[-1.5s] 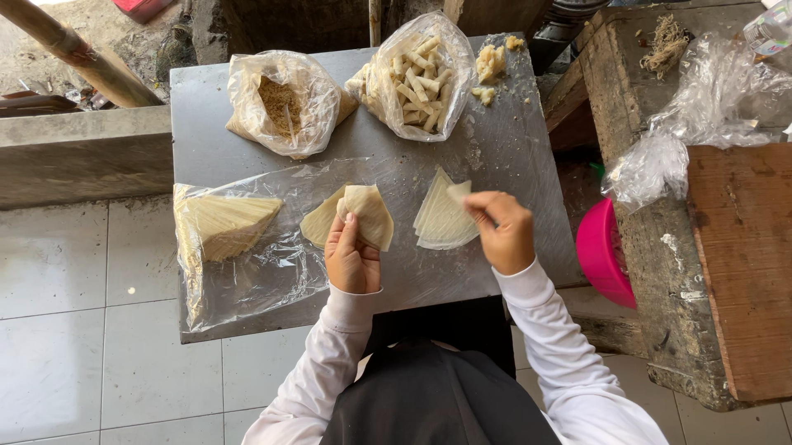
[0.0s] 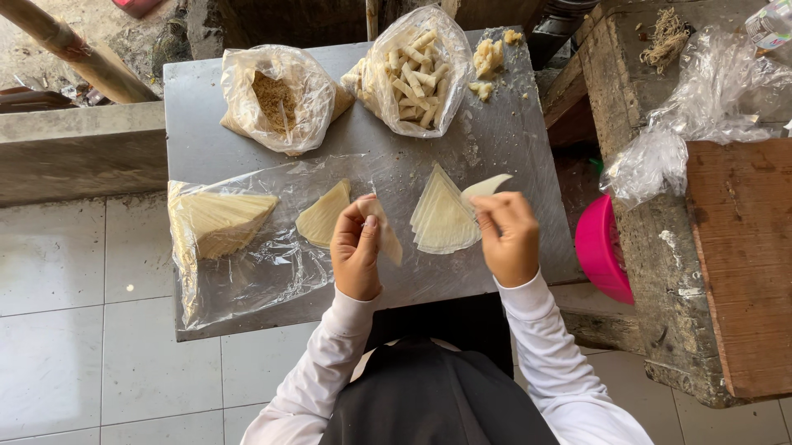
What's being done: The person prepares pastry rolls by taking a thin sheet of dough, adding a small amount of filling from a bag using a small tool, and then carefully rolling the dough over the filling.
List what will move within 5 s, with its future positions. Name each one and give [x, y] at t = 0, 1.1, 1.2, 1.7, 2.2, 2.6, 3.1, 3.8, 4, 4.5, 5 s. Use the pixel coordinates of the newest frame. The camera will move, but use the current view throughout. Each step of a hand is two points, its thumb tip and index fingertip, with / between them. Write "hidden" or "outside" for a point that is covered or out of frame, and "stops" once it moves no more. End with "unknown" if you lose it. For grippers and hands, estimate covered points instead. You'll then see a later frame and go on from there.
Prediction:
thin triangular dough sheet: [384, 230] [454, 246] [456, 243] [455, 250] [459, 248] [453, 237] [454, 239] [460, 236] stops
thin triangular dough sheet: [484, 190] [446, 212] [446, 212] hidden hidden hidden hidden hidden hidden hidden hidden
left hand: [372, 219]/[370, 198] [445, 252]/[444, 225] [446, 254]/[442, 227] [452, 251]/[432, 215] [449, 249]/[442, 220] [445, 251]/[435, 215] [443, 254]/[436, 219] [453, 251]/[423, 214] [454, 249]/[422, 212] [452, 232]/[416, 200] [445, 230]/[414, 198]
right hand: [478, 212]/[474, 204] [475, 226]/[460, 219] [470, 225]/[462, 216] [452, 227]/[450, 221] [468, 235]/[468, 213] [457, 227]/[463, 212] [452, 230]/[464, 213] [498, 91]/[482, 89] [497, 89]/[485, 88] [513, 138]/[485, 134] [473, 216]/[446, 208]

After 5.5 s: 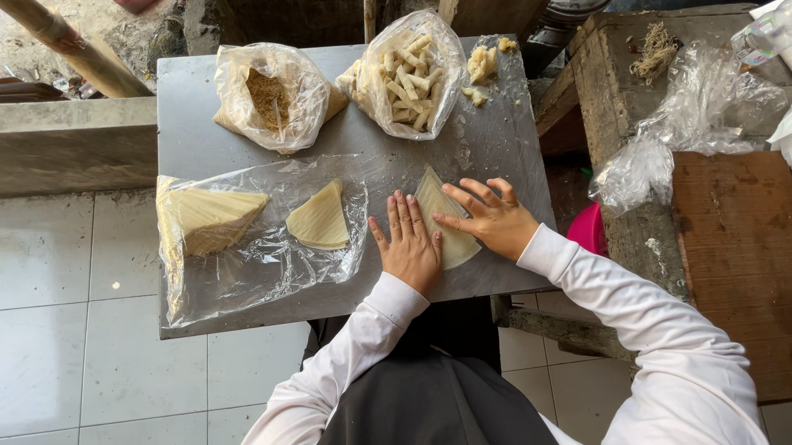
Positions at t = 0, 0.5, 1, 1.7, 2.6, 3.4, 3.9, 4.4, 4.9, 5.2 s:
small clear plastic spoon: [278, 116] [278, 116] [278, 116] [278, 116] [278, 116] [278, 116] [278, 116] [278, 116] [277, 106] [276, 100]
left hand: [436, 231]/[407, 199] [437, 231]/[408, 198] [437, 229]/[408, 197] [439, 227]/[410, 196] [438, 229]/[409, 198] [438, 231]/[409, 198] [444, 232]/[410, 200] [441, 249]/[402, 206] [426, 282]/[413, 241] [423, 281]/[411, 241]
right hand: [466, 214]/[435, 214] [459, 188]/[425, 192] [511, 112]/[478, 96] [503, 90]/[488, 95] [455, 176]/[437, 166] [459, 172]/[436, 165] [460, 170]/[437, 163] [327, 135]/[311, 127] [270, 99]/[271, 99] [262, 82]/[275, 81]

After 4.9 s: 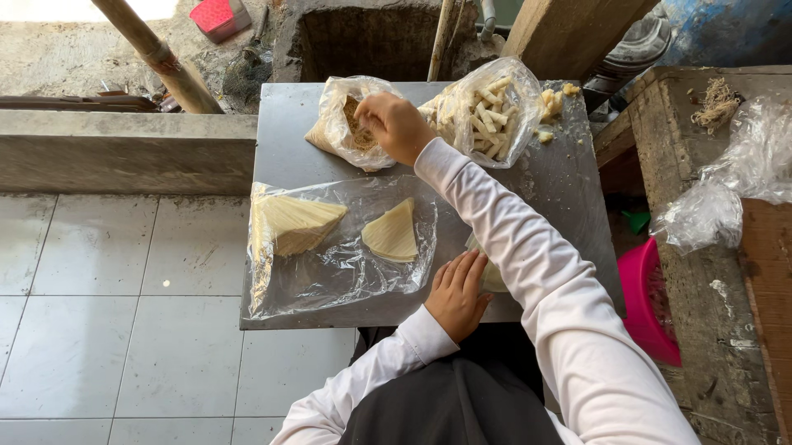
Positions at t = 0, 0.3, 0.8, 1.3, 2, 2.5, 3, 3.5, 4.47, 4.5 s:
small clear plastic spoon: [360, 126] [360, 121] [364, 120] [358, 121] [377, 121] [380, 90] [507, 198] [516, 254] [484, 160] [467, 144]
left hand: [489, 297]/[481, 256] [487, 296]/[479, 257] [484, 295]/[479, 258] [484, 295]/[478, 261] [483, 294]/[477, 262] [483, 295]/[477, 258] [489, 290]/[480, 257] [489, 284]/[488, 253] [498, 283]/[507, 258] [498, 284]/[508, 259]
right hand: [362, 119]/[362, 119] [357, 105]/[367, 104] [361, 103]/[364, 102] [359, 110]/[363, 112] [395, 99]/[390, 111] [424, 72]/[415, 82] [556, 176]/[546, 186] [554, 243]/[543, 249] [548, 158]/[524, 158] [528, 147]/[505, 148]

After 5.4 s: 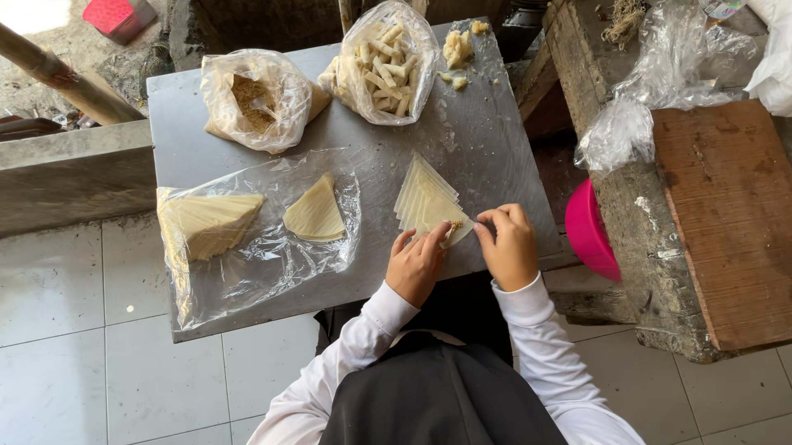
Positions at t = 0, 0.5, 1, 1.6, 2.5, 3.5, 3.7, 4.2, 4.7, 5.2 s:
thin triangular dough sheet: [444, 222] [443, 223] [446, 223] [444, 218] [437, 215] [436, 210] [437, 210] [424, 189] [410, 129] hidden
left hand: [439, 253]/[445, 222] [442, 245]/[450, 218] [442, 238]/[442, 212] [437, 229]/[441, 205] [437, 219]/[426, 202] [429, 213]/[421, 197] [427, 214]/[427, 196] [418, 194]/[395, 166] [426, 241]/[412, 212] [425, 243]/[414, 220]
right hand: [476, 226]/[483, 219] [454, 234]/[456, 221] [456, 238]/[450, 228] [453, 222]/[453, 214] [446, 216]/[453, 209] [441, 211]/[445, 201] [445, 215]/[445, 206] [423, 186]/[436, 175] [420, 124]/[426, 125] [274, 128]/[281, 108]

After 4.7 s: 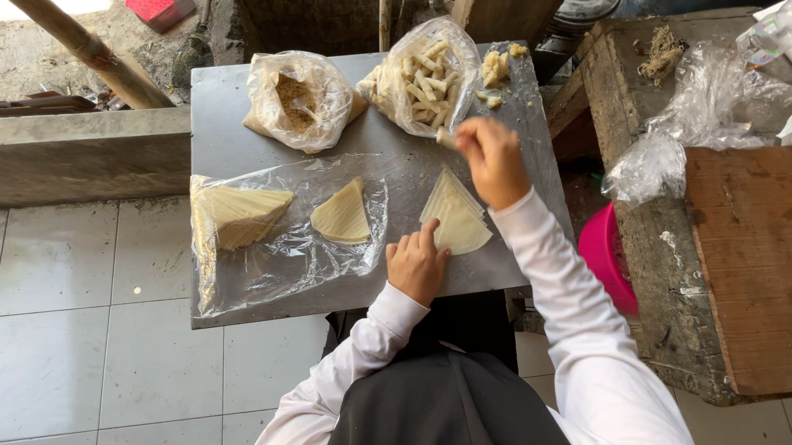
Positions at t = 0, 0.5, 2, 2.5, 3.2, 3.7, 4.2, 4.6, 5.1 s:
small clear plastic spoon: hidden [304, 116] [318, 81] [452, 149] [478, 226] [473, 168] hidden hidden hidden
left hand: [447, 251]/[436, 220] [446, 252]/[437, 228] [433, 252]/[429, 225] [438, 246]/[428, 215] [440, 246]/[428, 213] [441, 245]/[428, 214] [438, 252]/[435, 220] [446, 247]/[447, 217] [455, 254]/[458, 222]
right hand: [455, 135]/[460, 136] [309, 126]/[317, 107] [354, 57]/[341, 68] [502, 128]/[488, 133] [503, 217]/[494, 220] [517, 166]/[500, 161] [319, 116]/[318, 75] [478, 224]/[486, 217] [467, 238]/[470, 228]

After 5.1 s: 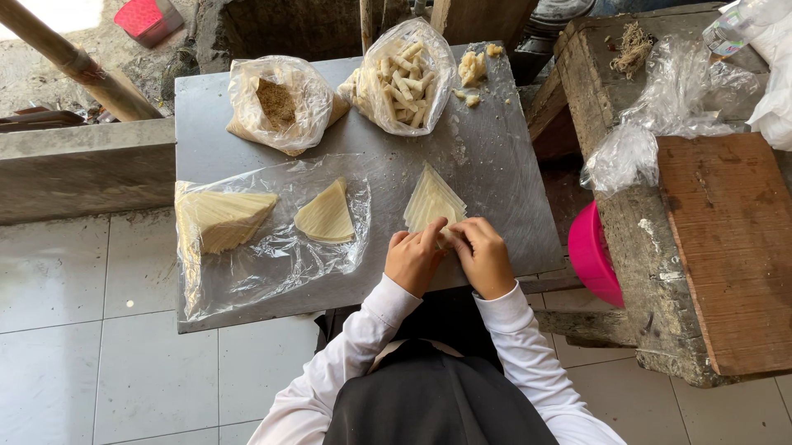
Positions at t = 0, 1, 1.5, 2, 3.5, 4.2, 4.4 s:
thin triangular dough sheet: [445, 230] [436, 220] [438, 219] [435, 214] [428, 209] hidden hidden
left hand: [442, 252]/[443, 221] [436, 227]/[432, 200] [436, 225]/[430, 210] [434, 219]/[427, 204] [422, 231]/[402, 199] [420, 239]/[407, 208] [421, 241]/[409, 225]
right hand: [453, 236]/[455, 226] [446, 227]/[454, 217] [446, 224]/[454, 221] [443, 218]/[450, 212] [431, 213]/[439, 196] [337, 80]/[345, 53] [280, 162]/[265, 133]

